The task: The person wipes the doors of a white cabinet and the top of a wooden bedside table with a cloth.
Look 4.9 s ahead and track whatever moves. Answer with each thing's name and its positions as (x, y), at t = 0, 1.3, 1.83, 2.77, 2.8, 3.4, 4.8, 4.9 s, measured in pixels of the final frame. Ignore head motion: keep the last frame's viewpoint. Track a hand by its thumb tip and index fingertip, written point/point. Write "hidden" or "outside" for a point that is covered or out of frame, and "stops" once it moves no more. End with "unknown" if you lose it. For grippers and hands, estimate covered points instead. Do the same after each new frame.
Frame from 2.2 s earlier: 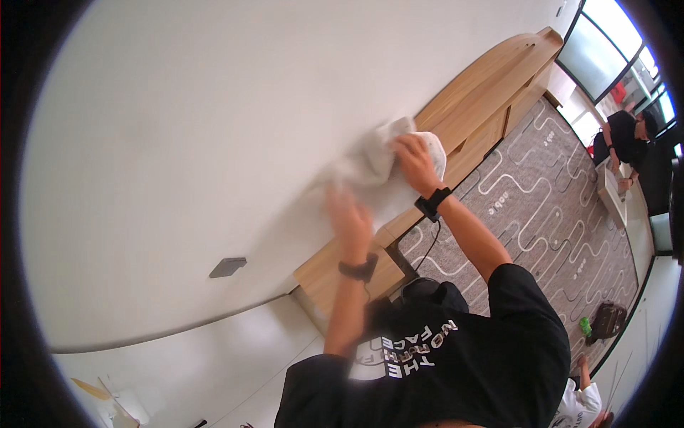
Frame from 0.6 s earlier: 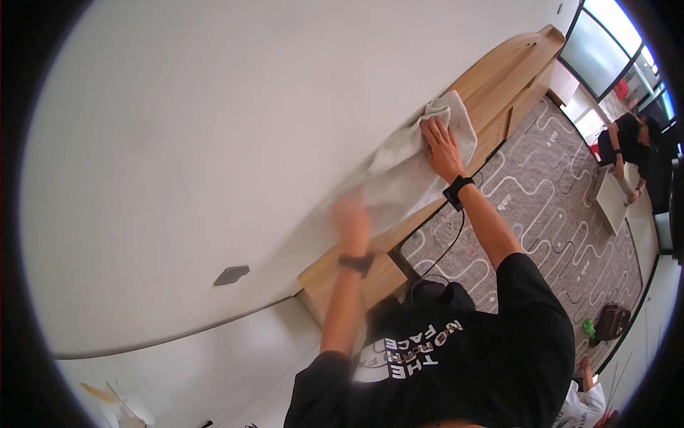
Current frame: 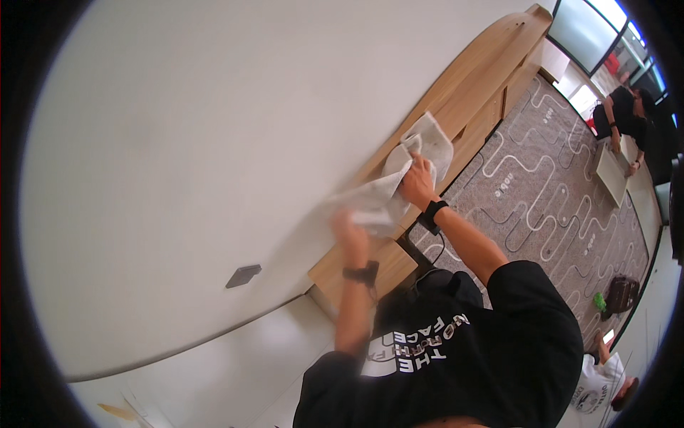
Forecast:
white cloth towel: (389, 184) (376, 207) (398, 175) (419, 169) (416, 170) (357, 252) outside outside
left hand: (353, 223)/(353, 212) (370, 229)/(360, 210) (391, 206)/(384, 185) (398, 197)/(394, 183) (395, 199)/(393, 186) (341, 305)/(327, 294) outside outside
right hand: (398, 179)/(399, 167) (371, 224)/(373, 205) (408, 178)/(402, 162) (425, 161)/(420, 144) (424, 162)/(418, 146) (413, 201)/(399, 193) outside outside

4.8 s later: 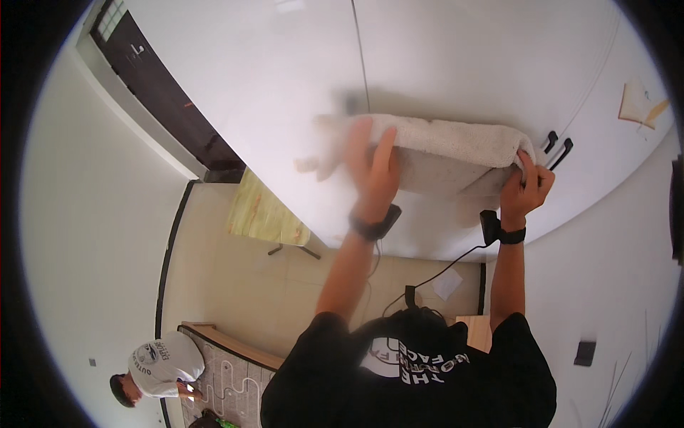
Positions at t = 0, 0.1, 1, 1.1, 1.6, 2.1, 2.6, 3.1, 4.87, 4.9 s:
white cloth towel: (440, 153) (444, 139) (424, 183) (416, 187) (351, 190) (299, 160) (347, 190) (400, 200) (407, 195) (404, 194)
left hand: (383, 148)/(390, 129) (388, 133)/(395, 116) (401, 197)/(387, 177) (395, 201)/(383, 181) (326, 193)/(315, 169) (270, 158)/(249, 136) (335, 193)/(328, 164) (370, 211)/(376, 193) (367, 185)/(346, 177) (364, 185)/(344, 177)
right hand: (523, 173)/(521, 154) (521, 155)/(521, 141) (444, 187)/(446, 172) (436, 193)/(434, 180) (392, 211)/(385, 198) (340, 190)/(339, 175) (372, 206)/(370, 201) (421, 206)/(424, 199) (438, 195)/(432, 177) (435, 195)/(427, 178)

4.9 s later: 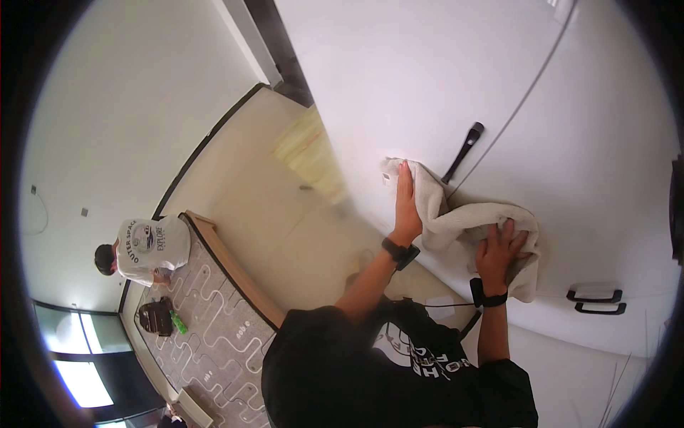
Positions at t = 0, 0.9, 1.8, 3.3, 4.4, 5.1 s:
white cloth towel: (460, 224) (398, 163) (384, 129) (379, 118) (423, 199) (454, 194)
left hand: (428, 190)/(413, 169) (353, 120)/(345, 105) (339, 113)/(335, 98) (330, 84)/(323, 68) (403, 177)/(396, 146) (409, 155)/(403, 120)
right hand: (486, 242)/(490, 223) (421, 212)/(416, 189) (404, 147)/(411, 138) (418, 144)/(421, 122) (460, 233)/(466, 223) (500, 235)/(506, 223)

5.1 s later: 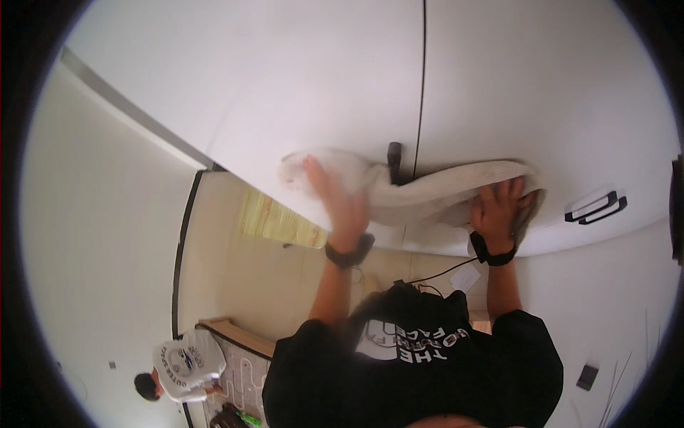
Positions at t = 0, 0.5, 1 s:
white cloth towel: (410, 196) (415, 202) (380, 183)
left hand: (351, 185)/(327, 160) (357, 200)/(329, 181) (337, 169)/(291, 155)
right hand: (475, 202)/(474, 189) (468, 207)/(463, 197) (401, 187)/(405, 165)

